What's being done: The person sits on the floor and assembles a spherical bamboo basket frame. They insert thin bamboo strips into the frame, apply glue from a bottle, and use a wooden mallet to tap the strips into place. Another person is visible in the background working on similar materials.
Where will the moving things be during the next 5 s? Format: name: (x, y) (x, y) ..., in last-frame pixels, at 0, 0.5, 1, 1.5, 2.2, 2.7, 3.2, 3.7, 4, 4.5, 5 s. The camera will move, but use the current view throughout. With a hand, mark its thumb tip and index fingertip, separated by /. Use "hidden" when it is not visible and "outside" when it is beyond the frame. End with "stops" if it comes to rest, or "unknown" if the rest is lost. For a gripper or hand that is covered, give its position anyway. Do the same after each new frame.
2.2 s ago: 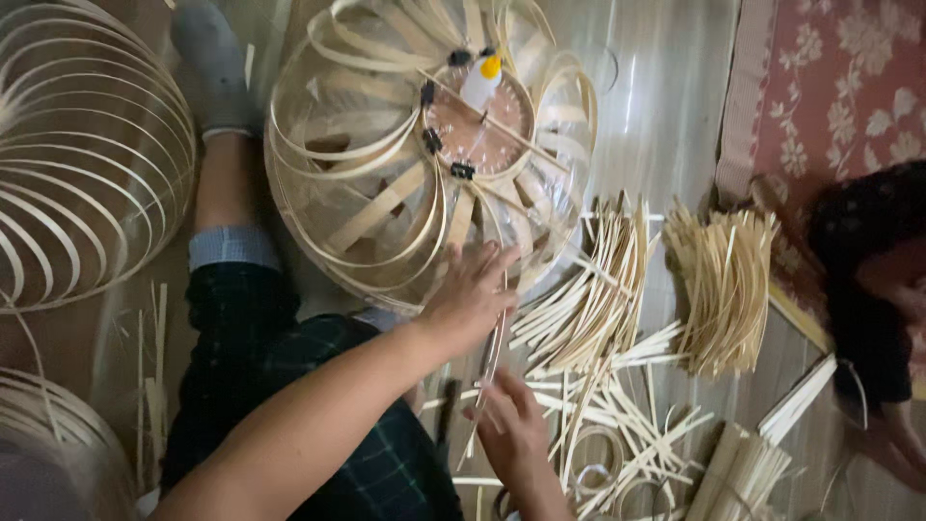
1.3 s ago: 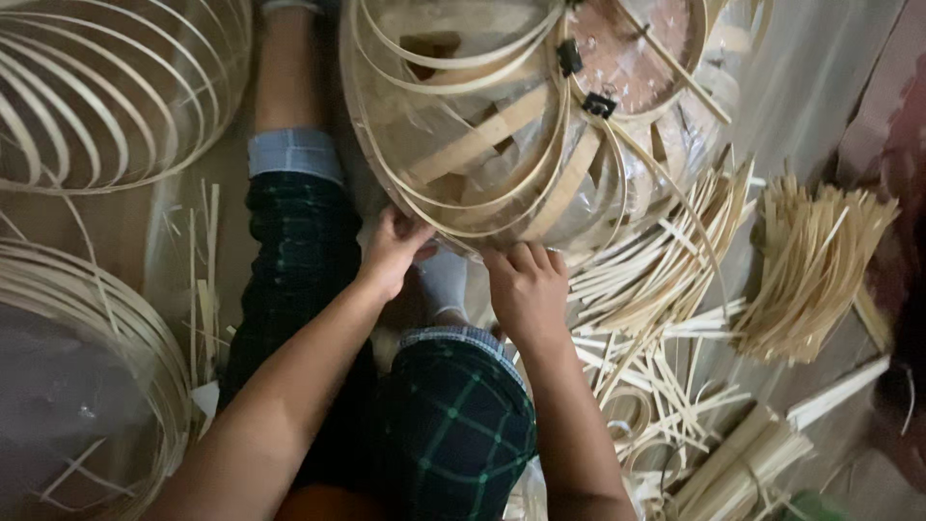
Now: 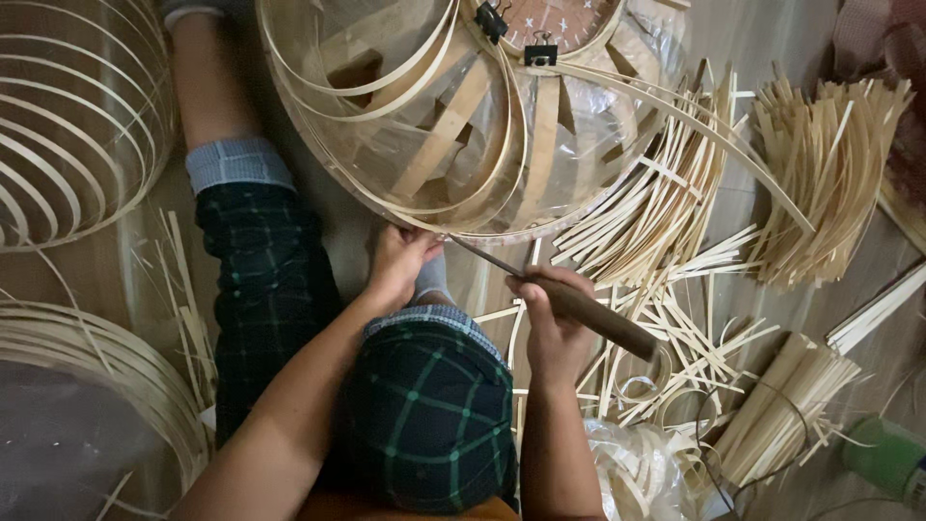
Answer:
round bamboo basket frame on mold: (475, 72) (476, 66) (478, 59) (472, 64) (482, 67) (478, 75) (478, 76) (460, 85) (434, 93) (490, 93) (509, 94)
knife with wooden handle: (564, 300) (542, 272) (529, 294) (531, 292) (502, 307) (545, 280) (545, 276) (536, 270) (538, 310) (504, 262) (540, 264)
thin bamboo strip: (506, 188) (509, 184) (505, 172) (501, 173) (513, 174) (520, 173) (519, 170) (534, 172) stops
thin bamboo strip: (694, 123) (694, 123) (694, 123) (694, 123) (694, 123) (694, 123) (694, 123) (694, 123) (694, 123) (637, 124) (617, 159)
left hand: (436, 228)/(435, 220) (435, 223)/(436, 218) (423, 216)/(423, 212) (422, 216)/(424, 215) (432, 219)/(433, 215) (434, 222)/(427, 214) (435, 221)/(429, 212) (425, 274)/(427, 252) (582, 344)/(620, 313) (542, 233)/(558, 226) (512, 215)/(527, 201)
right hand: (528, 288)/(548, 274) (494, 271)/(510, 257) (481, 290)/(497, 278) (495, 278)/(497, 272) (475, 303)/(477, 293) (507, 261)/(509, 250) (504, 258)/(507, 250) (486, 258)/(489, 246) (497, 268)/(484, 234) (653, 221)/(652, 222) (506, 237)/(514, 235)

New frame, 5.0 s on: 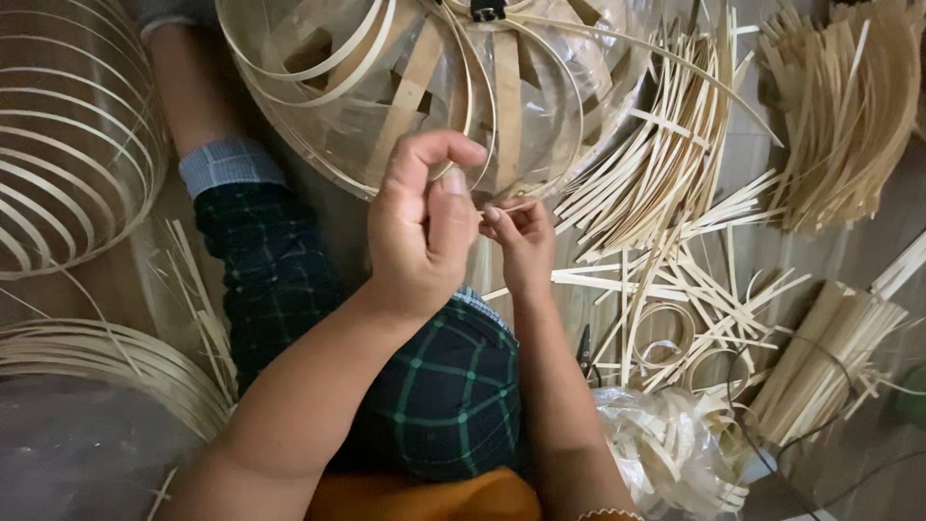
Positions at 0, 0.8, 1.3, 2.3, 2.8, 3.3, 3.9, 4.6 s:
round bamboo basket frame on mold: (434, 51) (477, 68) (538, 54) (473, 50) (473, 60) (474, 57) (438, 48) (437, 47)
knife with wooden handle: (493, 228) (563, 225) (507, 282) (409, 276) (410, 278) (421, 281) (580, 231) (594, 204)
thin bamboo strip: (579, 109) (568, 115) (607, 112) (570, 120) (566, 125) (559, 125) stops
left hand: (456, 179)/(470, 162) (564, 265)/(579, 192) (520, 300)/(536, 242) (450, 284)/(441, 262) (452, 285)/(443, 263) (460, 294)/(454, 266) (430, 245)/(449, 206) (437, 260)/(448, 210)
right hand: (492, 211)/(502, 208) (484, 226)/(489, 198) (483, 266)/(480, 245) (520, 208)/(526, 203) (531, 203)/(537, 199) (536, 207)/(549, 194) (545, 242)/(547, 231) (557, 206)/(559, 202)

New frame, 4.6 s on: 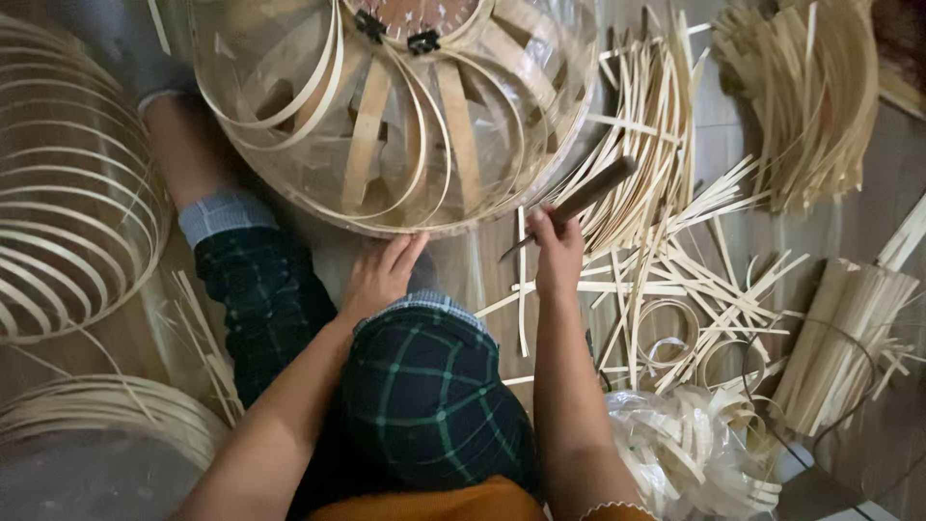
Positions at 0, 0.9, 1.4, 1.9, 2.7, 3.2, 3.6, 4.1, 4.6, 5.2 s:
round bamboo basket frame on mold: (394, 80) (387, 49) (373, 60) (386, 59) (363, 88) (364, 61) stops
knife with wooden handle: (572, 205) (571, 171) (575, 167) (516, 266) (509, 312) stops
thin bamboo strip: hidden hidden hidden hidden (594, 198) (581, 233) (488, 221) (440, 200) (453, 203) (468, 198)
short bamboo strip: hidden hidden hidden hidden hidden hidden hidden hidden (489, 175) (502, 133)
left hand: (424, 279)/(427, 231) (399, 274)/(387, 231) (364, 288)/(317, 238) (280, 227)/(232, 179) (310, 252)/(328, 241) (272, 263)/(271, 245) (458, 225)/(428, 153) (397, 178)/(381, 143) (409, 145)/(395, 130) (418, 181)/(411, 127)
right hand: (537, 212)/(540, 208) (546, 175)/(551, 165) (550, 172)/(563, 153) (498, 278)/(507, 259) (543, 245)/(558, 228) (565, 298)/(559, 290) (533, 342)/(539, 330) (470, 264)/(462, 252) (494, 261)/(485, 235) (491, 223)/(486, 195)

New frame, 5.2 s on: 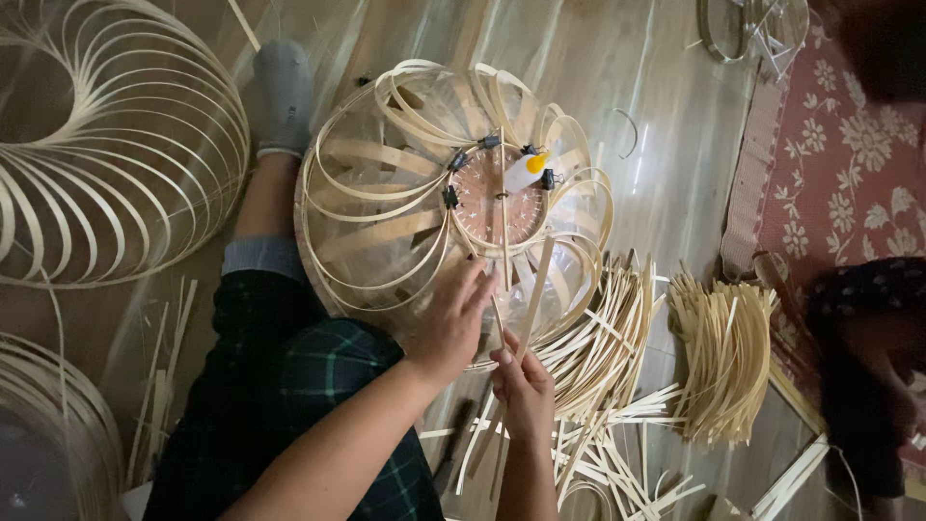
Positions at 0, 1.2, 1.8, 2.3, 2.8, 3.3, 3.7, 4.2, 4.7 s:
thin bamboo strip: (501, 330) (504, 353) (508, 354) (511, 347) (505, 347) (510, 345) (498, 347) (508, 348) (507, 348)
short bamboo strip: (535, 297) (559, 316) (519, 305) (520, 311) (521, 302) (529, 320) (526, 328) (524, 327) (526, 309)
left hand: (477, 303)/(493, 269) (487, 303)/(497, 281) (484, 305)/(498, 281) (487, 303)/(496, 280) (489, 297)/(498, 274) (492, 301)/(497, 277) (492, 300)/(495, 276) (495, 298)/(494, 288) (495, 305)/(501, 283)
right hand: (504, 355)/(505, 334) (541, 381)/(542, 366) (528, 344)/(534, 324) (527, 368)/(519, 352) (536, 353)/(542, 339) (523, 371)/(514, 363) (511, 389)/(501, 380) (522, 386)/(515, 373) (544, 354)/(549, 335)

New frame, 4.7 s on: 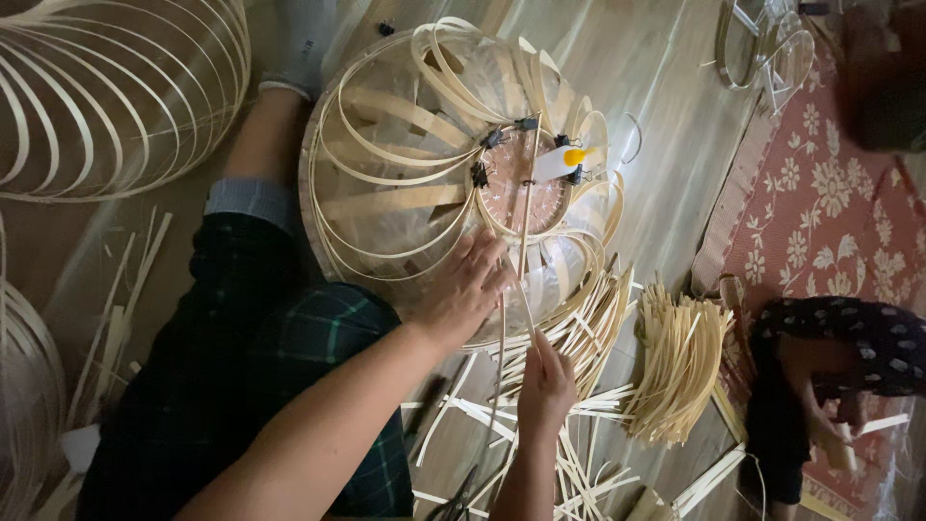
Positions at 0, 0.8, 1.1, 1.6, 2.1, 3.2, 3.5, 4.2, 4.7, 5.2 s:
small glue bottle with yellow cap: (557, 164) (557, 164) (557, 164) (557, 164) (557, 164) (524, 278) (522, 275) (537, 283) stops
short bamboo strip: (525, 304) (518, 281) (519, 284) (522, 283) (529, 304) hidden hidden hidden hidden hidden
left hand: (497, 295)/(509, 274) (500, 294)/(504, 277) (499, 289)/(501, 277) (498, 290)/(502, 277) (504, 285)/(519, 270) (495, 294)/(506, 275) (501, 284)/(499, 248) (505, 291)/(511, 270) (510, 290)/(514, 265) (510, 286)/(510, 255)
right hand: (533, 351)/(542, 334) (528, 321)/(535, 301) (528, 322)/(534, 304) (531, 319)/(537, 302) (560, 260)/(580, 239) (509, 278)/(541, 264) (505, 272)/(538, 260) (527, 278)/(552, 271) (520, 279)/(547, 268) (515, 277)/(545, 268)

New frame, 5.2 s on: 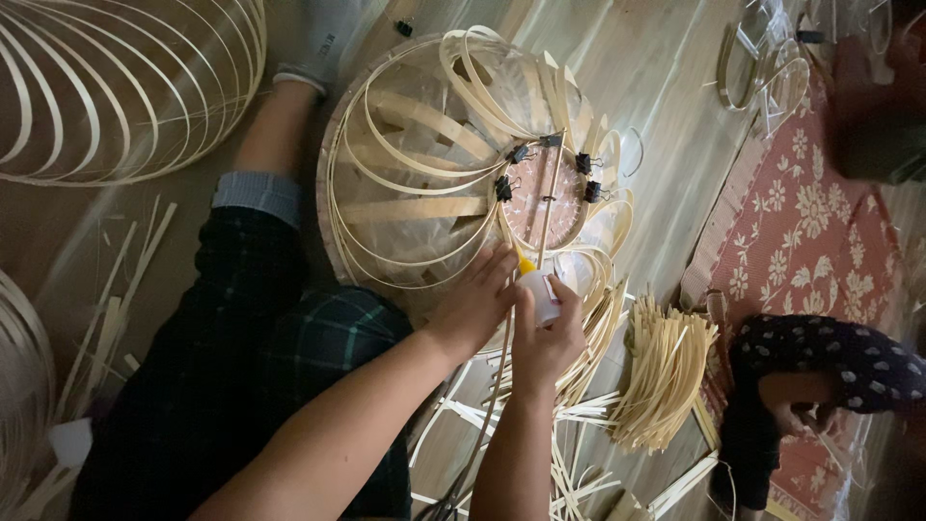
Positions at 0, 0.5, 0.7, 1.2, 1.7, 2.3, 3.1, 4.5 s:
small glue bottle with yellow cap: (538, 292) (558, 305) (562, 311) (562, 293) (574, 282) (554, 175) (574, 182) (574, 182)
thin bamboo strip: (505, 350) (504, 357) (509, 374) (507, 380) (517, 380) (502, 379) (505, 379) (545, 317)
left hand: (515, 294)/(516, 262) (518, 295)/(518, 262) (520, 291)/(526, 259) (512, 306)/(525, 287) (518, 307)/(551, 287) (504, 321)/(527, 298) stops
right hand: (523, 287)/(554, 280) (551, 304)/(568, 294) (548, 321)/(563, 300) (547, 299)/(565, 282) (560, 281)/(592, 270) (545, 190)/(584, 168) outside (561, 315)/(566, 305)

